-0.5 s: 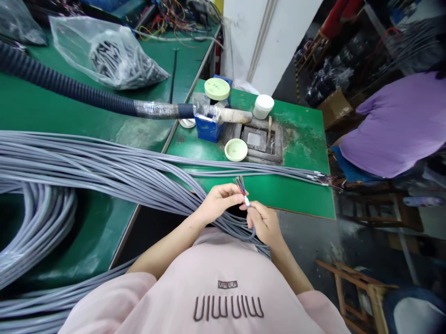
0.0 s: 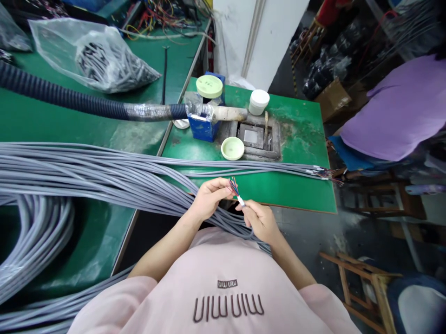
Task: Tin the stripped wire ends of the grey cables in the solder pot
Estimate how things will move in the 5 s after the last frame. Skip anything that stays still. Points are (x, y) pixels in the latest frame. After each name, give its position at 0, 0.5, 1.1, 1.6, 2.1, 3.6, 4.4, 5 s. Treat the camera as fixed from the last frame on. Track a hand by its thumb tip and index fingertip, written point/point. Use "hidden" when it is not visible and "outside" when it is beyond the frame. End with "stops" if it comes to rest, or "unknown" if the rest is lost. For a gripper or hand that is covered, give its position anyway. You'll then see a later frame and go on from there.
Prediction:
grey cable with stripped wire ends: (242, 203) (241, 202) (238, 203) (247, 197) (253, 191) (274, 168) (273, 159) (274, 158)
left hand: (234, 189)/(232, 188) (232, 188)/(230, 190) (231, 194)/(227, 193) (240, 201)/(240, 198) (245, 192)/(241, 192) (224, 184)/(225, 183) stops
right hand: (244, 207)/(236, 210) (242, 207)/(234, 210) (240, 208)/(234, 214) (241, 198)/(236, 188) (247, 188)/(244, 191) (246, 135)/(249, 140) (258, 130)/(260, 133) (259, 129)/(260, 132)

